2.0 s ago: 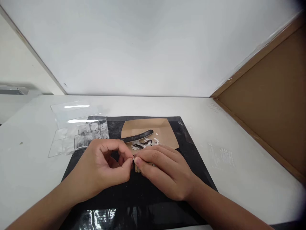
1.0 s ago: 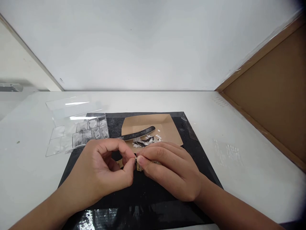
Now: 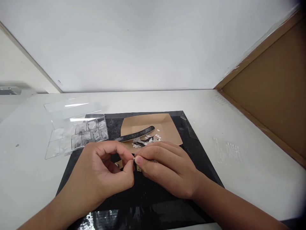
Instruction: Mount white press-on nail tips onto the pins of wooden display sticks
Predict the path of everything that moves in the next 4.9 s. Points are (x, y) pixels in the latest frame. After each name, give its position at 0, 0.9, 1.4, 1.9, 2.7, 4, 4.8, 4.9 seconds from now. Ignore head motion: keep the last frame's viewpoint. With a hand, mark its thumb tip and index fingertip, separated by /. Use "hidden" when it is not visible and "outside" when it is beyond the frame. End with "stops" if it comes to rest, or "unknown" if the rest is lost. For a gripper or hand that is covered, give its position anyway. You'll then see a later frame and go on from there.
small white press-on nail tip: (134, 158) (136, 158) (140, 160) (141, 161) (143, 154) (143, 152) (143, 157) (143, 158)
left hand: (137, 168)/(132, 166) (135, 161)/(134, 165) (138, 162)/(139, 165) (144, 167)/(141, 171) (134, 159)/(142, 152) (136, 155)/(142, 153) (132, 158)/(144, 156) (132, 158)/(145, 156)
right hand: (143, 161)/(141, 169) (141, 160)/(143, 165) (151, 159)/(144, 165) (154, 160)/(146, 169) (147, 156)/(144, 157) (144, 153)/(148, 156) (147, 156)/(148, 162) (147, 157)/(148, 162)

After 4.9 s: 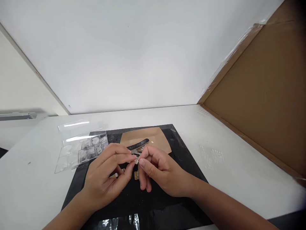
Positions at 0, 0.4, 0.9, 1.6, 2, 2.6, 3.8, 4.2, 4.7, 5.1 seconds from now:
left hand: (129, 163)/(138, 159) (129, 165)/(137, 162) (130, 164)/(138, 162) (133, 164)/(139, 162) (133, 167)/(138, 165) (132, 166)/(135, 168) (133, 165)/(136, 164) (133, 164)/(139, 165) (134, 165)/(140, 172) (131, 173)/(140, 164)
right hand: (139, 159)/(142, 165) (137, 161)/(141, 167) (139, 160)/(143, 168) (141, 164)/(142, 167) (139, 164)/(141, 169) (138, 166)/(141, 170) (140, 163)/(141, 169) (140, 160)/(140, 163) (143, 163)/(139, 167) (141, 159)/(139, 162)

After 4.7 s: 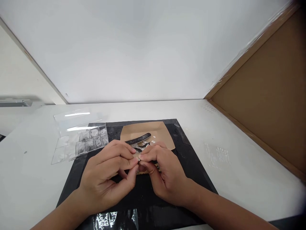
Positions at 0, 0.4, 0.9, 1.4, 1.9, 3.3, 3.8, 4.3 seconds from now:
left hand: (135, 162)/(142, 171) (132, 171)/(143, 162) (132, 161)/(139, 160) (132, 162)/(138, 160) (132, 164)/(139, 164) (132, 158)/(137, 158) stops

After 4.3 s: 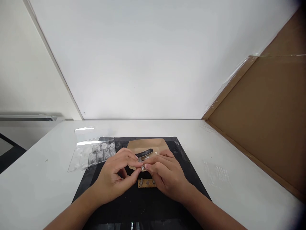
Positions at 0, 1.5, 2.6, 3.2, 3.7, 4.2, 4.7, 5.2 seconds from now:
left hand: (138, 170)/(144, 167) (142, 165)/(141, 168) (143, 166)/(142, 169) (143, 168)/(141, 172) stops

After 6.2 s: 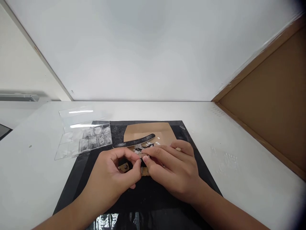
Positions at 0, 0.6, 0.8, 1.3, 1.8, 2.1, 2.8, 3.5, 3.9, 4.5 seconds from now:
left hand: (143, 163)/(140, 164) (142, 164)/(139, 164) (141, 163)/(139, 164) (141, 161)/(139, 163) (144, 159)/(143, 162) (141, 158)/(140, 159) (138, 160)/(146, 161) (136, 161)/(141, 163) (136, 159)/(140, 159) (136, 160)/(144, 158)
right hand: (150, 154)/(151, 165) (148, 154)/(151, 168) (148, 154)/(150, 167) (150, 153)/(148, 161) (154, 150)/(150, 159) (153, 151)/(152, 161) (148, 156)/(150, 161) (143, 169)/(151, 164) (141, 167)/(149, 164) (143, 160)/(150, 161)

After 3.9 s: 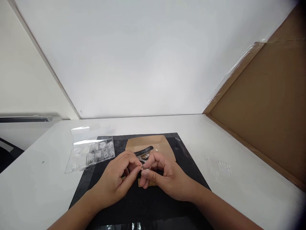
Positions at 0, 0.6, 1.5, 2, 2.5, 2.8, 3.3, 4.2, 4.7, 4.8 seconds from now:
right hand: (141, 172)/(148, 171) (142, 168)/(148, 170) (140, 170)/(148, 170) (141, 168)/(148, 170) (142, 166)/(150, 168) (145, 165)/(150, 168) (145, 170)/(149, 170) (145, 169)/(147, 171) (144, 165)/(144, 168) (144, 166)/(143, 171)

